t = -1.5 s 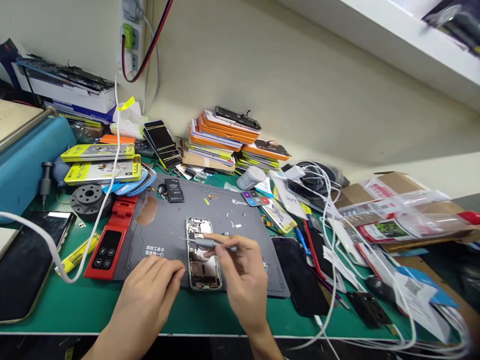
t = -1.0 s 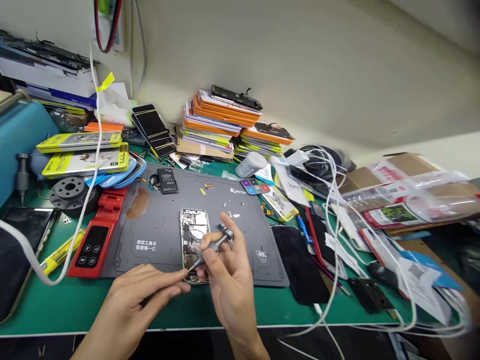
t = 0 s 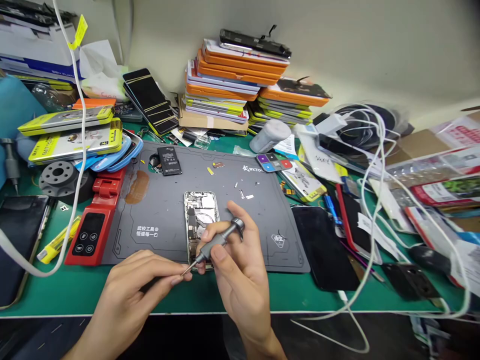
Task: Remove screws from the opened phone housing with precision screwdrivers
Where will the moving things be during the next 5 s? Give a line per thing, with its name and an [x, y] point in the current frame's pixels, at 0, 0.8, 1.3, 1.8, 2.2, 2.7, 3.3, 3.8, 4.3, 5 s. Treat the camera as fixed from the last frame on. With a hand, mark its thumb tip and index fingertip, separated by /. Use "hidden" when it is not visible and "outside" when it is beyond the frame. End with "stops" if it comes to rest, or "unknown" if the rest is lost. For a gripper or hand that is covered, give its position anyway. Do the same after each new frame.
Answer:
gray precision screwdriver: [216, 243] [216, 245] [214, 245] [220, 240] [238, 239] [229, 233] [236, 240] stops
left hand: [178, 274]/[190, 274] [178, 276]/[189, 280] [178, 278]/[191, 278] [175, 268]/[189, 260] [185, 260]/[194, 244] [185, 259]/[192, 244] [185, 253]/[194, 241] stops
right hand: [219, 239]/[228, 206] [210, 242]/[223, 210] [210, 241]/[219, 208] [226, 232]/[230, 204] [224, 243]/[270, 231] [217, 240]/[248, 219] [226, 246]/[260, 223] [222, 248]/[254, 221] [224, 249]/[256, 223] [224, 251]/[257, 224]

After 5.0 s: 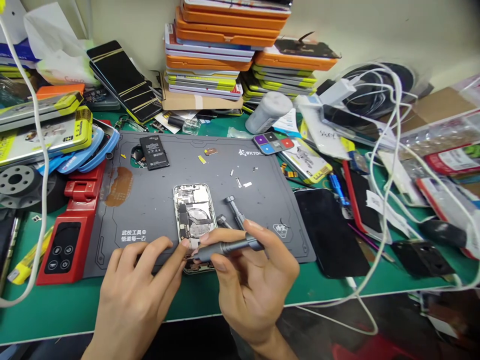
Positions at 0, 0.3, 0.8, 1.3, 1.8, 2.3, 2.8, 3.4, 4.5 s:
gray precision screwdriver: [223, 248] [222, 248] [223, 249] [223, 248] [224, 251] [226, 249] [225, 249] [226, 249] [210, 239]
right hand: [215, 257]/[249, 229] [215, 255]/[249, 228] [212, 259]/[250, 229] [211, 257]/[251, 228] [211, 261]/[250, 231] [214, 260]/[250, 228] [216, 259]/[254, 231] [214, 259]/[253, 230] [207, 250]/[222, 230]

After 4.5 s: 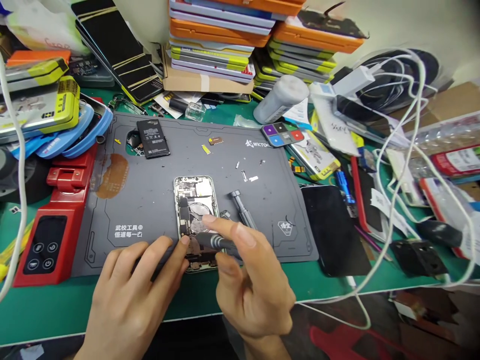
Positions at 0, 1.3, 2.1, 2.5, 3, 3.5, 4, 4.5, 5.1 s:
gray precision screwdriver: [217, 242] [215, 249] [213, 250] [218, 255] [179, 211] [197, 246] [203, 256] stops
left hand: [170, 262]/[182, 244] [171, 266]/[179, 244] [178, 270]/[179, 242] [161, 273]/[165, 267] [150, 280]/[156, 288] [153, 299]/[160, 287] [153, 294]/[165, 292] [156, 299]/[165, 298] [157, 299]/[168, 299]
right hand: [210, 251]/[238, 235] [205, 245]/[227, 236] [206, 248]/[225, 241] [208, 249]/[249, 251] [177, 217]/[182, 196] [200, 254]/[224, 197] [198, 269]/[226, 213] [195, 274]/[223, 218] [197, 273]/[223, 214]

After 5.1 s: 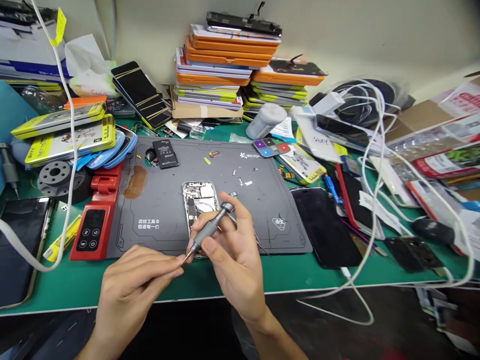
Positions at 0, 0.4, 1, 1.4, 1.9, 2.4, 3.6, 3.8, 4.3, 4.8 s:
gray precision screwdriver: [209, 229] [209, 228] [209, 230] [233, 225] [209, 222] [207, 223] [200, 228] [249, 221] [261, 214] [270, 209]
gray precision screwdriver: hidden [235, 205] [235, 205] [235, 205] [235, 205] [235, 205] [235, 205] [235, 205] [235, 205] [281, 228]
left hand: [177, 268]/[186, 266] [179, 270]/[186, 266] [176, 269]/[185, 270] [179, 263]/[187, 258] [179, 259]/[189, 260] [181, 259]/[190, 258] [183, 261]/[191, 261] [186, 266]/[192, 262] [196, 271]/[211, 250] [188, 262]/[205, 246]
right hand: [207, 240]/[223, 199] [209, 238]/[224, 198] [205, 243]/[222, 200] [231, 229]/[258, 196] [206, 232]/[220, 212] [207, 232]/[216, 209] [212, 233]/[207, 216] [256, 222]/[284, 193] [251, 218]/[244, 204] [267, 231]/[266, 225]

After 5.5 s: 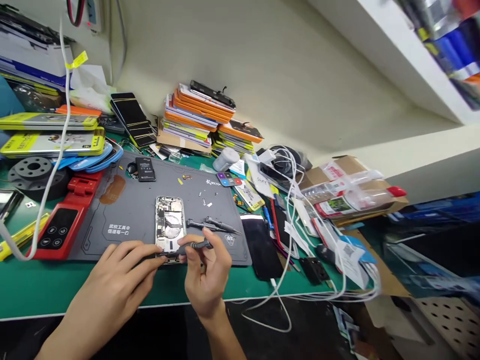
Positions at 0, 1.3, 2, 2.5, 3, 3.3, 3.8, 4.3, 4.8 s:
gray precision screwdriver: [195, 245] [189, 249] [206, 250] [192, 255] [208, 244] [215, 244] [215, 243] [211, 249] [220, 253]
left hand: [150, 267]/[165, 260] [161, 255]/[167, 248] [165, 249]/[167, 252] [162, 248]/[162, 255] [175, 251]/[176, 254] [180, 251]/[177, 254] [183, 252]/[182, 254] [177, 251]/[185, 250] [180, 253]/[186, 252]
right hand: [189, 252]/[203, 234] [192, 259]/[205, 237] [197, 255]/[218, 236] [196, 262]/[203, 242] [195, 250]/[217, 231] [208, 250]/[235, 231] [207, 248]/[230, 229] [210, 258]/[226, 236] [214, 254]/[242, 235]

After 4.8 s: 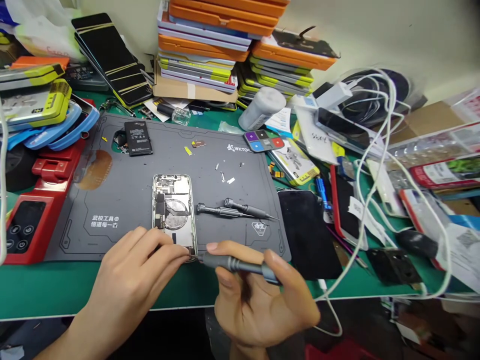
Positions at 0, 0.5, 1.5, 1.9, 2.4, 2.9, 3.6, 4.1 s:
gray precision screwdriver: [234, 264] [223, 264] [224, 269] [232, 272] [267, 259] [254, 271] [175, 271] [157, 277]
small black phone component: hidden hidden hidden hidden hidden [128, 234] [92, 206] [92, 206]
left hand: [177, 253]/[185, 252] [173, 252]/[185, 250] [169, 255]/[179, 250] [178, 259]/[186, 254] [170, 254]/[179, 244] [117, 243]/[121, 240] [114, 246]/[123, 236] [125, 251]/[130, 246]
right hand: [225, 263]/[276, 255] [210, 261]/[231, 254] [226, 274]/[243, 259] [219, 270]/[270, 270] [242, 257]/[309, 249] [235, 264]/[301, 262] [171, 266]/[182, 266] [163, 271]/[154, 277]

